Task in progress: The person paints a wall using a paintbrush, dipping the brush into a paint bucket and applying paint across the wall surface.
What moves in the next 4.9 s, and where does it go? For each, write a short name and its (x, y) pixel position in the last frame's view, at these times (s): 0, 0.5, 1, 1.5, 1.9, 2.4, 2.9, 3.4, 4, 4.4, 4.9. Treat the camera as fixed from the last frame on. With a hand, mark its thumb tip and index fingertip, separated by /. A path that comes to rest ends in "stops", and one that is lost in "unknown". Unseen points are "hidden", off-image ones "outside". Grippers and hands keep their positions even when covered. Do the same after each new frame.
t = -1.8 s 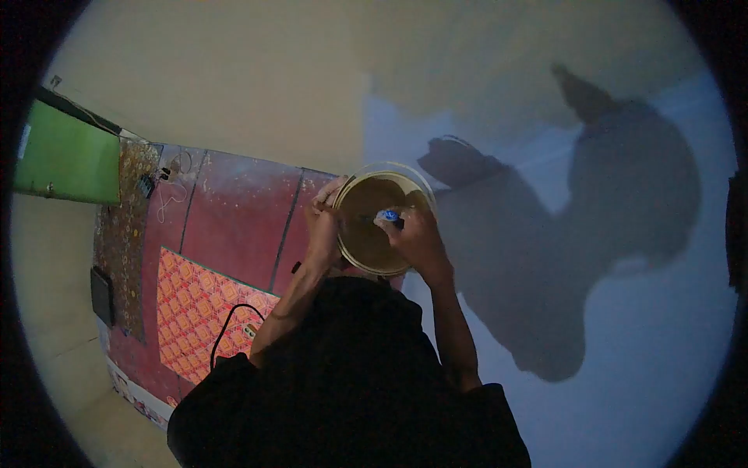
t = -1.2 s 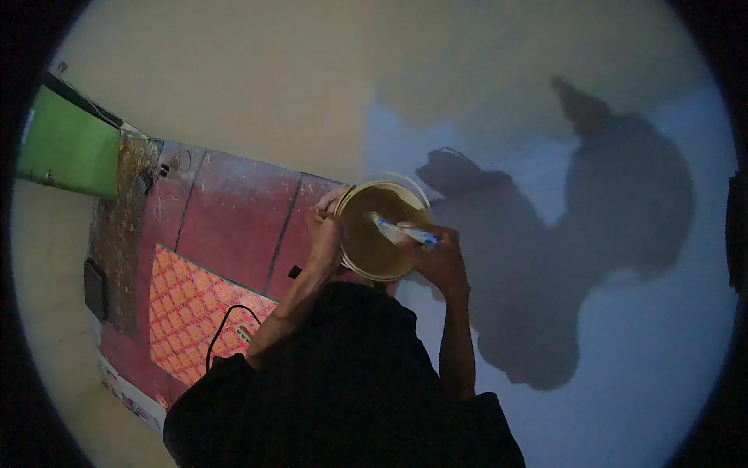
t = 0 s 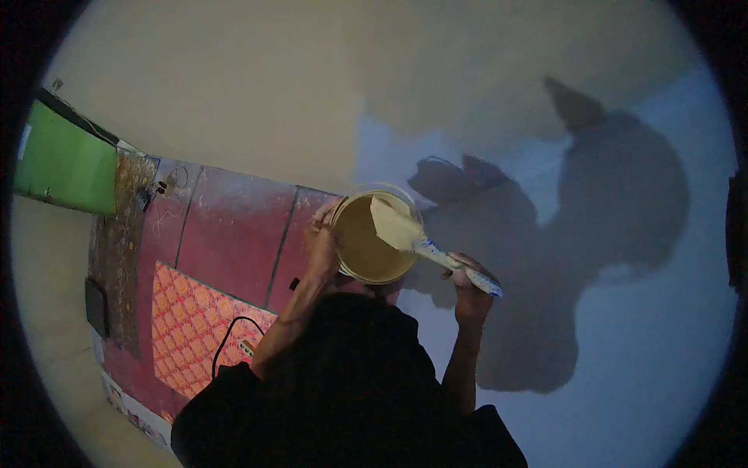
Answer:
plastic paint bucket: (373, 236) (375, 240) (378, 241) (382, 243) (390, 247) (392, 245) (388, 244) (389, 245) (377, 250) (370, 257) (369, 256)
wide paintbrush with blue handle: (423, 245) (418, 250) (420, 251) (421, 253) (420, 255) (431, 251) (439, 259) (453, 251) (559, 177) (561, 172) (548, 163)
left hand: (338, 226)/(339, 201) (337, 232)/(341, 204) (344, 219)/(348, 206) (344, 217)/(347, 206) (357, 232)/(358, 208) (356, 225)/(358, 205) (346, 232)/(351, 206) (348, 219)/(355, 207) (340, 225)/(351, 209) (332, 235)/(344, 224) (333, 254)/(339, 220)
right hand: (460, 271)/(458, 255) (438, 267)/(438, 257) (440, 269)/(439, 259) (443, 273)/(443, 260) (441, 271)/(441, 262) (456, 264)/(453, 258) (481, 278)/(472, 278) (475, 281)/(468, 277) (550, 214)/(547, 199) (554, 204)/(553, 189) (541, 201)/(539, 185)

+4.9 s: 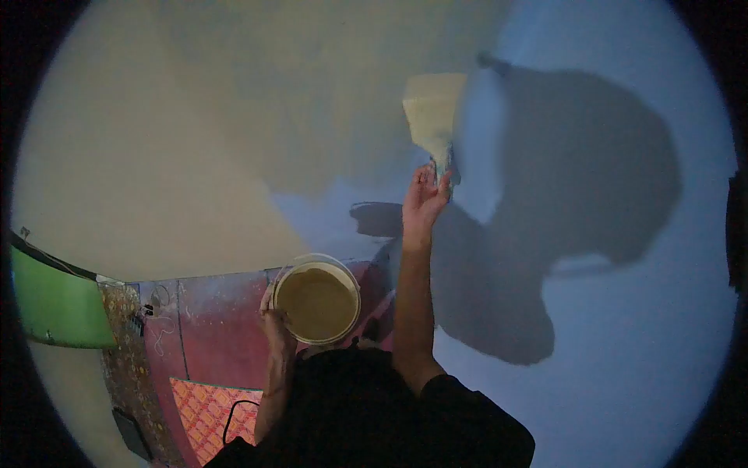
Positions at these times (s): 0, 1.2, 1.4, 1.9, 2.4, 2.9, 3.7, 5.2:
plastic paint bucket: (317, 302) (310, 303) (309, 303) (309, 304) (309, 306) (309, 304) (304, 314) (313, 318)
wide paintbrush with blue handle: (437, 137) (447, 112) (425, 179) (436, 203) (466, 135) (423, 221) (428, 131) (400, 209)
left hand: (283, 312)/(278, 281) (263, 298)/(272, 284) (265, 299)/(272, 286) (274, 306)/(274, 285) (276, 308)/(278, 287) (263, 301)/(270, 284) (255, 313)/(265, 293) (264, 315)/(273, 300)
right hand: (449, 176)/(442, 162) (459, 144)/(453, 133) (435, 198)/(432, 189) (440, 224)/(438, 219) (474, 171)/(464, 156) (432, 231)/(427, 229) (438, 163)/(429, 153) (401, 225)/(404, 216)

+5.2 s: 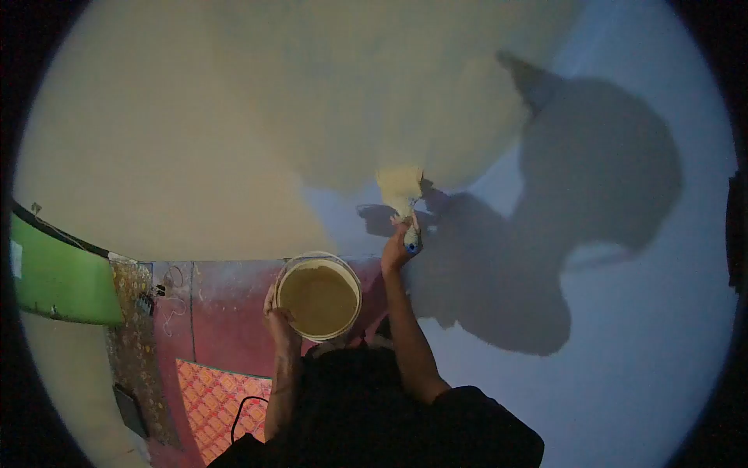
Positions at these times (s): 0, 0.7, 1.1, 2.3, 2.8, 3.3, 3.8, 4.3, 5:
plastic paint bucket: (318, 300) (318, 310) (318, 309) (315, 311) (314, 315) (310, 322) (319, 314) (324, 314) (317, 318)
wide paintbrush with blue handle: (404, 205) (420, 212) (396, 220) (601, 54) (480, 172) (455, 231) (547, 122) (548, 125) (450, 217)
left hand: (273, 294)/(282, 281) (286, 316)/(283, 288) (285, 315)/(283, 291) (281, 322)/(275, 288) (268, 309)/(277, 296) (269, 318)/(272, 296) (278, 308)/(289, 294) stops
right hand: (404, 220)/(408, 212) (427, 236)/(428, 221) (397, 239)/(400, 235) (627, 98)/(607, 79) (489, 195)/(491, 184) (456, 234)/(460, 239) (549, 127)/(564, 115) (546, 146)/(553, 135) (453, 238)/(446, 231)

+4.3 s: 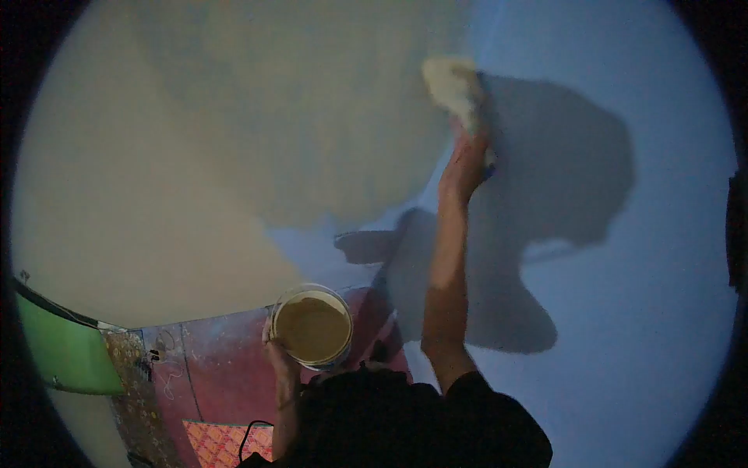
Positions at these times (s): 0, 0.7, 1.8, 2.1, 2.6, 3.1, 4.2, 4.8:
wide paintbrush with blue handle: (465, 108) (410, 221) (480, 61) (445, 164) (401, 237) (447, 95) (371, 290) (375, 236)
left hand: (271, 326)/(277, 313) (270, 330)/(274, 313) (267, 323)/(276, 311) (262, 326)/(273, 314) (261, 331)/(269, 315) (271, 328)/(273, 311) (259, 325)/(267, 312) (256, 323)/(267, 310)
right hand: (466, 124)/(473, 115) (418, 239)/(410, 234) (475, 86)/(486, 75) (458, 182)/(458, 171) (403, 235)/(416, 242) (471, 121)/(462, 102) (384, 283)/(381, 284) (376, 272)/(378, 251)

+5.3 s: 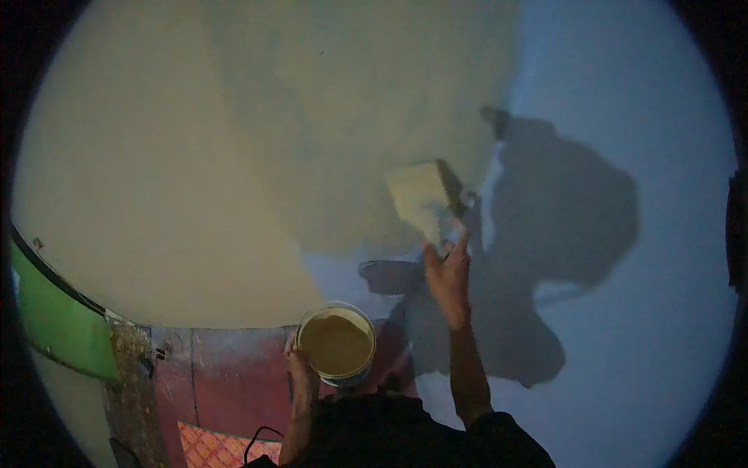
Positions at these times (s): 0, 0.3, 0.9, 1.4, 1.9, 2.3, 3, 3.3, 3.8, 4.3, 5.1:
plastic paint bucket: (335, 344) (338, 347) (338, 344) (330, 346) (315, 349) (315, 351) (328, 352) (323, 356) (325, 348) (322, 343) (323, 342)
wide paintbrush with blue handle: (430, 220) (480, 105) (405, 260) (390, 232) (372, 276) (406, 257) (404, 263) (377, 278) (409, 152) (377, 269) (402, 160)
left hand: (300, 339)/(306, 326) (301, 339)/(309, 327) (304, 339)/(309, 327) (302, 346)/(301, 326) (279, 355)/(280, 341) (275, 350)/(280, 338) (291, 364)/(286, 334) (286, 369)/(283, 346) (293, 362)/(280, 336) stops
right hand: (429, 241)/(449, 223) (487, 131)/(491, 109) (409, 275)/(410, 270) (391, 258)/(399, 234) (373, 296)/(379, 282) (405, 267)/(414, 262) (405, 282)/(411, 279) (379, 292)/(389, 297) (408, 184)/(424, 152) (375, 282)/(381, 274) (402, 189)/(412, 165)

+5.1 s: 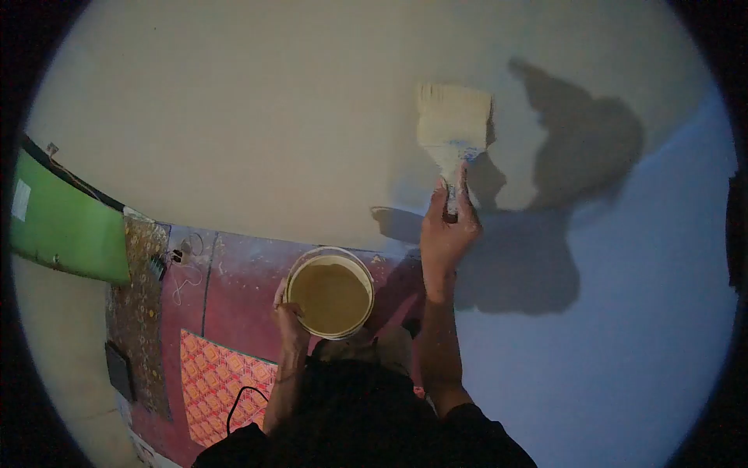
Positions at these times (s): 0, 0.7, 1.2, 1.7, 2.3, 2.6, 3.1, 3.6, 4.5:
wide paintbrush with blue handle: (452, 153) (399, 232) (487, 159) (410, 231) (386, 317) (365, 303) stops
left hand: (297, 305)/(294, 275) (301, 305)/(295, 276) (299, 305)/(293, 274) (288, 291)/(287, 274) (297, 306)/(292, 276) (309, 302)/(299, 280) (308, 302)/(297, 283) (316, 301)/(307, 283) (311, 306)/(307, 281)
right hand: (443, 184)/(462, 161) (397, 242)/(405, 241) (470, 192)/(497, 169) (407, 258)/(420, 249) (414, 348)/(404, 337) (381, 328)/(378, 307) (368, 328)/(370, 306) (357, 332)/(361, 310) (362, 322)/(362, 303)

